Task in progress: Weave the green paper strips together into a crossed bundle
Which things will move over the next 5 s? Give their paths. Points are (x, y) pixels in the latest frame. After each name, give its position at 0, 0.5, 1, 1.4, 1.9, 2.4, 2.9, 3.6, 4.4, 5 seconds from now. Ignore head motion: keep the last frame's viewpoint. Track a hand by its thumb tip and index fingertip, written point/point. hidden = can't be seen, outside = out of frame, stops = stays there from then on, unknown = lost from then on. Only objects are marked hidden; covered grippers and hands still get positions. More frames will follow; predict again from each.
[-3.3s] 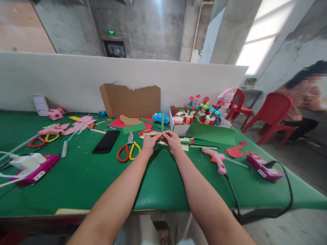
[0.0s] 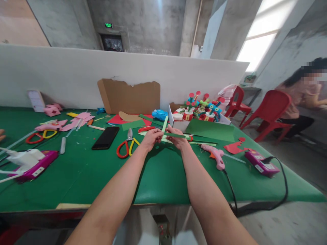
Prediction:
light and dark green woven paper strips: (163, 132) (166, 134) (161, 130) (159, 129) (161, 129) (160, 129) (160, 129) (157, 128) (160, 129) (161, 129)
left hand: (166, 132)/(161, 134) (167, 137)/(162, 138) (164, 130)/(160, 133) (161, 128)/(159, 130) (163, 128)/(161, 131) (163, 128)/(160, 130) (163, 128)/(159, 130) (161, 127)/(157, 128) (163, 129)/(160, 129) (163, 130)/(161, 130)
right hand: (165, 126)/(165, 130) (170, 126)/(172, 129) (171, 126)/(172, 127) (158, 130)/(160, 130) (161, 128)/(163, 129) (161, 129)/(162, 129) (164, 126)/(165, 129) (177, 123)/(177, 125) (161, 128)/(162, 129) (161, 128)/(161, 128)

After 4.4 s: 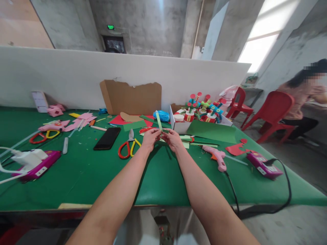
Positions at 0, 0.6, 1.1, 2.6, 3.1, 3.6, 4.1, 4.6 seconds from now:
left hand: (164, 130)/(161, 130) (164, 131)/(162, 131) (164, 129)/(162, 131) (163, 129)/(160, 132) (163, 129)/(158, 131) (153, 124)/(150, 127) (165, 129)/(162, 130) (165, 130)/(160, 133)
right hand: (162, 129)/(163, 130) (162, 129)/(162, 129) (163, 128)/(165, 129) (161, 131)/(163, 132) (160, 132)/(163, 134) (163, 137)/(165, 137) (163, 130)/(165, 130) (167, 127)/(169, 130)

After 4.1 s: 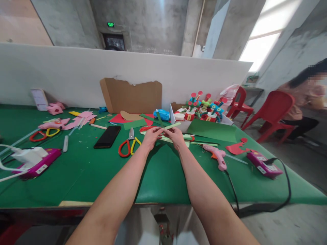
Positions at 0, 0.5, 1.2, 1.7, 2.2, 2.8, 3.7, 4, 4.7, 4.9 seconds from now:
left hand: (166, 128)/(162, 129) (165, 129)/(161, 132) (164, 128)/(160, 131) (165, 129)/(161, 132) (166, 129)/(162, 132) (165, 127)/(164, 130) (155, 122)/(152, 126) (153, 121)/(151, 125) (164, 127)/(161, 129) (165, 129)/(161, 129)
right hand: (163, 129)/(165, 129) (168, 126)/(169, 129) (162, 130)/(164, 129) (164, 127)/(166, 131) (177, 122)/(176, 124) (163, 127)/(162, 127) (165, 129)/(168, 129) (166, 127)/(170, 128) (162, 128)/(165, 130) (162, 129)/(164, 130)

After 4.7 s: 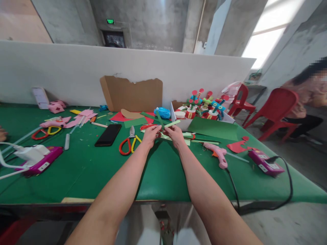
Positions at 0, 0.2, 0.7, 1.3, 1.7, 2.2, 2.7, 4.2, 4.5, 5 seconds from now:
light and dark green woven paper strips: (163, 127) (163, 127) (164, 127) (164, 127) (163, 128) (163, 128) (164, 126) (162, 130) (162, 130) (161, 133)
left hand: (164, 125)/(162, 127) (165, 127)/(161, 128) (166, 128)/(162, 128) (166, 128)/(163, 128) (166, 129)/(163, 128) (165, 129)/(163, 128) (166, 127)/(164, 128) (164, 128)/(161, 130) (164, 128)/(161, 131) (163, 133)/(160, 135)
right hand: (163, 126)/(165, 128) (162, 127)/(165, 128) (164, 127)/(166, 128) (163, 127)/(166, 128) (164, 127)/(166, 128) (163, 126)/(165, 128) (164, 125)/(166, 126) (160, 128)/(164, 130) (162, 130)/(163, 132) (162, 134)/(163, 136)

